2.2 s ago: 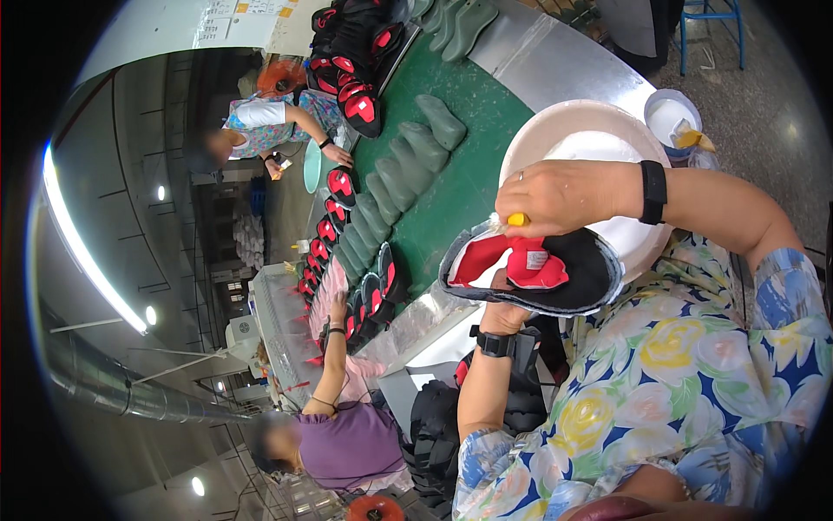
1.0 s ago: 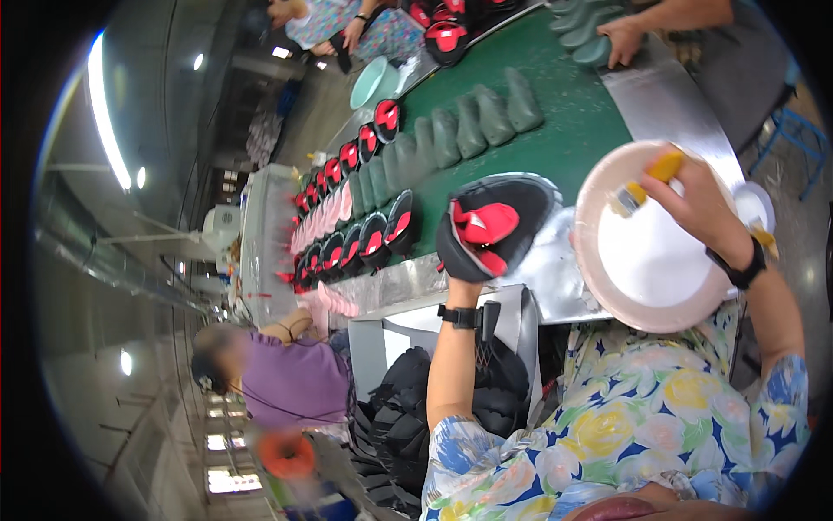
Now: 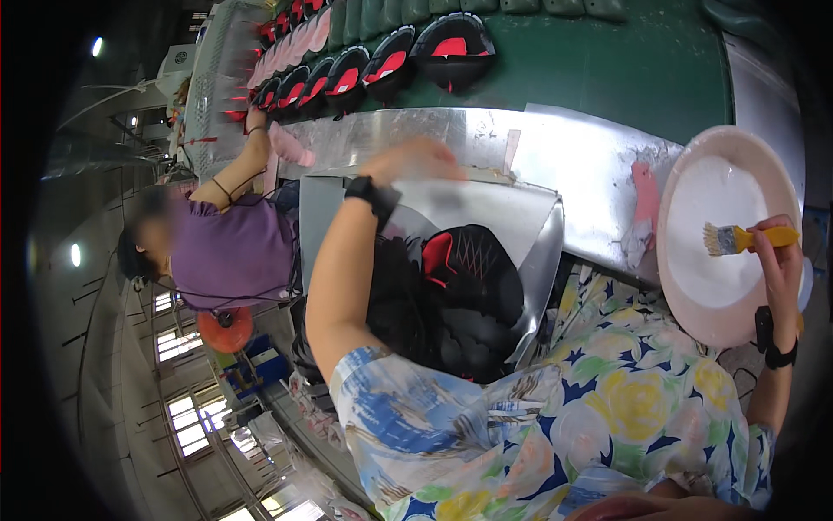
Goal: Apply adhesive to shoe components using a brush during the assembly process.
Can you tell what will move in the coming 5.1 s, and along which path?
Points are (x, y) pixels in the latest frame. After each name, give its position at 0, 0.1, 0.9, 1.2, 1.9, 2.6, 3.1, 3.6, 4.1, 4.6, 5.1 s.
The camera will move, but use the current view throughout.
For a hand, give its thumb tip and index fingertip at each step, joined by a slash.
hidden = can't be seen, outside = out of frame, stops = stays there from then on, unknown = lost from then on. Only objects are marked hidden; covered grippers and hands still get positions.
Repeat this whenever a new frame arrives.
yellow-handled glue brush: (748, 238) (739, 249) (732, 256) (743, 237) (751, 214) (782, 203) (737, 213) (777, 247) (727, 229) (764, 215) (748, 240)
black shoe upper with red lining: (472, 271) (472, 271) (532, 131) (577, 167) (551, 146) (708, 211) (675, 147) (633, 207) (667, 267) (651, 236) (648, 249)
left hand: (459, 183)/(447, 171) (467, 258)/(472, 209) (481, 149)/(487, 151) (533, 183)/(576, 151) (499, 103)/(500, 86) (647, 130)/(644, 122) (605, 131)/(592, 94) (588, 171)/(594, 149) (617, 214)/(628, 200) (600, 206)/(610, 189) (604, 202)/(617, 186)
right hand: (759, 235)/(758, 233) (749, 246)/(748, 241) (738, 257)/(738, 250) (738, 238)/(742, 234) (746, 220)/(754, 215) (782, 200)/(786, 206) (749, 205)/(735, 205) (772, 259)/(779, 245) (720, 244)/(733, 231) (754, 232)/(759, 221) (740, 257)/(753, 242)

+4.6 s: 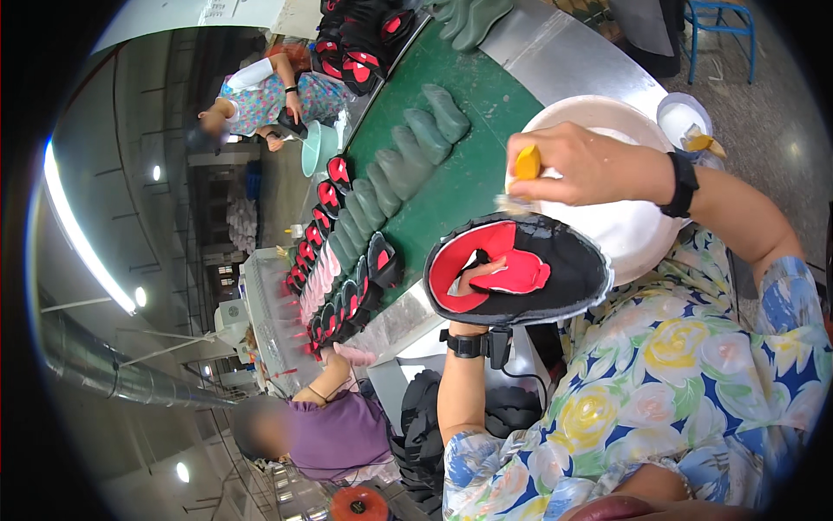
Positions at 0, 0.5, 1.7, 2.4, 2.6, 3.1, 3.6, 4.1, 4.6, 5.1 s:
yellow-handled glue brush: (523, 176) (515, 213) (566, 200) (598, 174) (606, 190) (598, 217) (599, 181) (570, 228) (525, 161) (552, 131)
black shoe upper with red lining: (517, 268) (523, 278) (406, 266) (386, 258) stops
black shoe upper with red lining: hidden hidden hidden hidden hidden (431, 308) (470, 278) (435, 288) (477, 262) (477, 218)
black shoe upper with red lining: hidden hidden hidden hidden hidden (470, 322) (503, 273) (481, 279) stops
left hand: (495, 277)/(491, 263) (496, 272)/(491, 257) (419, 278)/(404, 276) (402, 293)/(393, 287) (433, 360)/(420, 343) (423, 313)/(404, 279) (476, 272)/(462, 243) (425, 283)/(405, 261) (438, 245)/(439, 231) (440, 231)/(433, 214)
right hand: (523, 198)/(532, 181) (523, 227)/(526, 204) (569, 198)/(572, 188) (597, 157)/(599, 158) (603, 171)/(606, 173) (598, 206)/(600, 201) (596, 181)/(597, 169) (587, 239)/(576, 227) (524, 166)/(526, 152) (540, 135)/(562, 126)

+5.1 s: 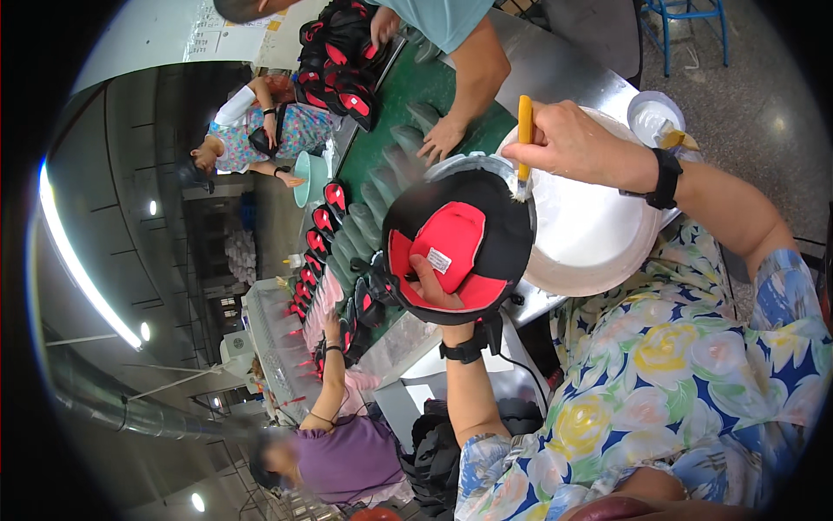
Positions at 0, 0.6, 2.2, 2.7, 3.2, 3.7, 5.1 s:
yellow-handled glue brush: (523, 147) (525, 212) (541, 215) (541, 190) (574, 194) (579, 179) (511, 158)
black shoe upper with red lining: (458, 240) (439, 249) (502, 309) (409, 302) (369, 269) (376, 286) (376, 286)
black shoe upper with red lining: (474, 296) (474, 296) (474, 296) (474, 296) (474, 296) (474, 296) (441, 248)
left hand: (425, 255)/(417, 238) (423, 297)/(404, 272) (473, 280)/(465, 260) (410, 291)/(397, 279) (404, 279)/(379, 286) (411, 300)/(401, 294) (442, 248)/(411, 226)
right hand: (511, 153)/(533, 141) (511, 211)/(523, 211) (550, 246)/(544, 231) (535, 201)/(547, 186) (570, 190)/(576, 181) (573, 175)/(580, 167) (500, 170)/(514, 153)

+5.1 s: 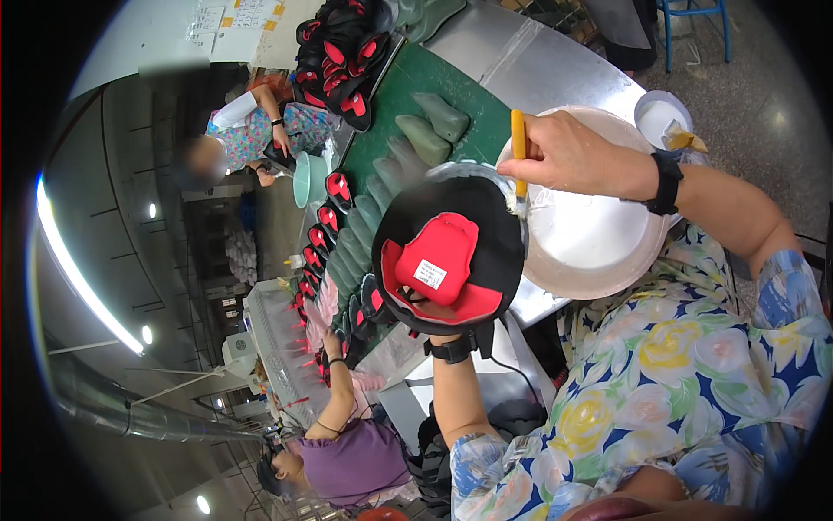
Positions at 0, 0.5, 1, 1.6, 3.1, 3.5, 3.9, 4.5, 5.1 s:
yellow-handled glue brush: (519, 159) (520, 213) (500, 234) (521, 214) (501, 211) (514, 204) (503, 213) (510, 215) (494, 223)
black shoe upper with red lining: (449, 250) (452, 240) (509, 303) (500, 292) (537, 320) (524, 335) (524, 335) (516, 335) (483, 337)
left hand: (449, 250)/(417, 228) (443, 266)/(395, 249) (457, 306)/(443, 270) (449, 299)/(469, 274) (502, 280)/(517, 259) (508, 277)/(522, 257) (508, 271)/(525, 253) (516, 258)/(533, 241) (512, 257)/(529, 236)
right hand: (509, 171)/(522, 153) (506, 217)/(524, 212) (506, 256)/(501, 233) (520, 226)/(527, 208) (493, 256)/(490, 235) (501, 245)/(502, 229) (496, 245)/(494, 231) (507, 236)/(497, 225) (502, 232)/(492, 230)

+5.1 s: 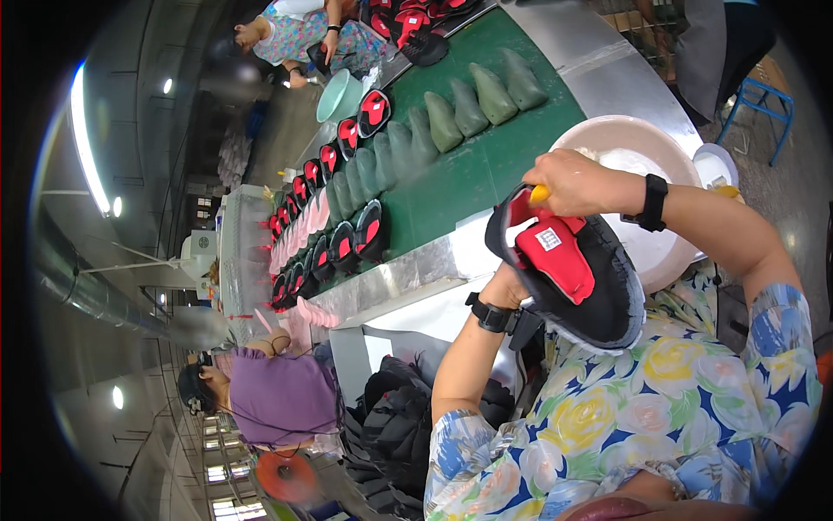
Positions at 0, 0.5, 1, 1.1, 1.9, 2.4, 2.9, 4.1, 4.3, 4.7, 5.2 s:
yellow-handled glue brush: (547, 189) (617, 135) (656, 180) (665, 187) (673, 227) (654, 222) (661, 198) (599, 144) (605, 150) (590, 174) (586, 195)
black shoe upper with red lining: (564, 264) (327, 222) (357, 206) (394, 215) stops
black shoe upper with red lining: hidden hidden hidden hidden (406, 381) (427, 288) (479, 270) (510, 218) (510, 204) (516, 205) hidden
left hand: (547, 229)/(567, 218) (413, 225)/(409, 217) (419, 230)/(412, 229) (420, 239)/(416, 241) (416, 363)/(404, 360) (400, 301)/(413, 271) (491, 270)/(481, 257) (475, 215)/(460, 183) (492, 216)/(474, 184) (495, 220)/(469, 190) unknown
right hand: (551, 201)/(540, 195) (599, 124)/(589, 122) (655, 135)/(654, 161) (658, 138)/(658, 165) (674, 186)/(664, 208) (665, 177)/(651, 204) (652, 199)/(656, 195) (593, 165)/(604, 148) (594, 153)/(613, 150) (580, 170)/(590, 176) (576, 197)/(583, 198)

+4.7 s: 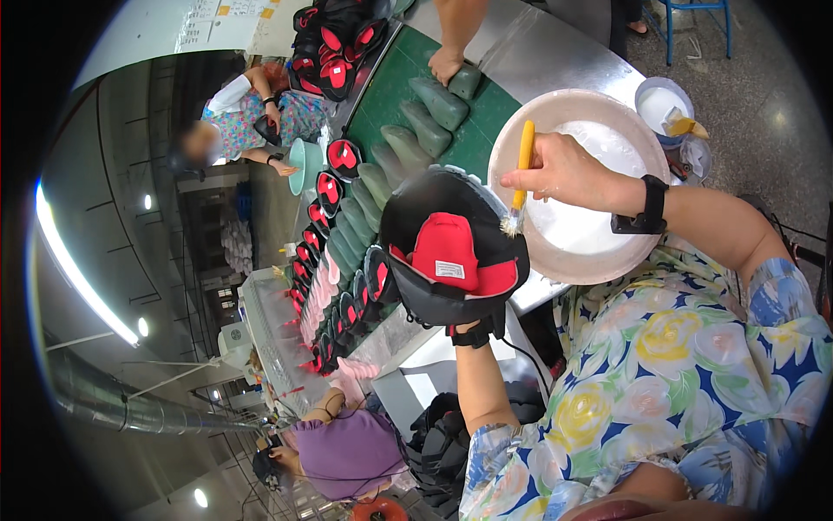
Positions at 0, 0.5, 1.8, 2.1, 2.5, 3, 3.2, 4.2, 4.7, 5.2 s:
yellow-handled glue brush: (521, 178) (518, 207) (498, 211) (498, 201) (505, 290) (546, 170) (573, 164) (596, 187) (598, 208) (544, 221)
black shoe upper with red lining: (453, 247) hidden hidden hidden hidden hidden (389, 259) (378, 271) stops
black shoe upper with red lining: hidden hidden hidden hidden hidden hidden hidden (448, 407) (469, 301) (464, 294)
right hand: (507, 181)/(523, 178) (505, 217)/(519, 209) (509, 231)/(508, 210) (513, 220)/(513, 195) (512, 298)/(511, 277) (544, 175)/(544, 164) (577, 165)/(575, 155) (598, 185)/(592, 177) (598, 209)/(596, 197) (546, 226)/(548, 213)

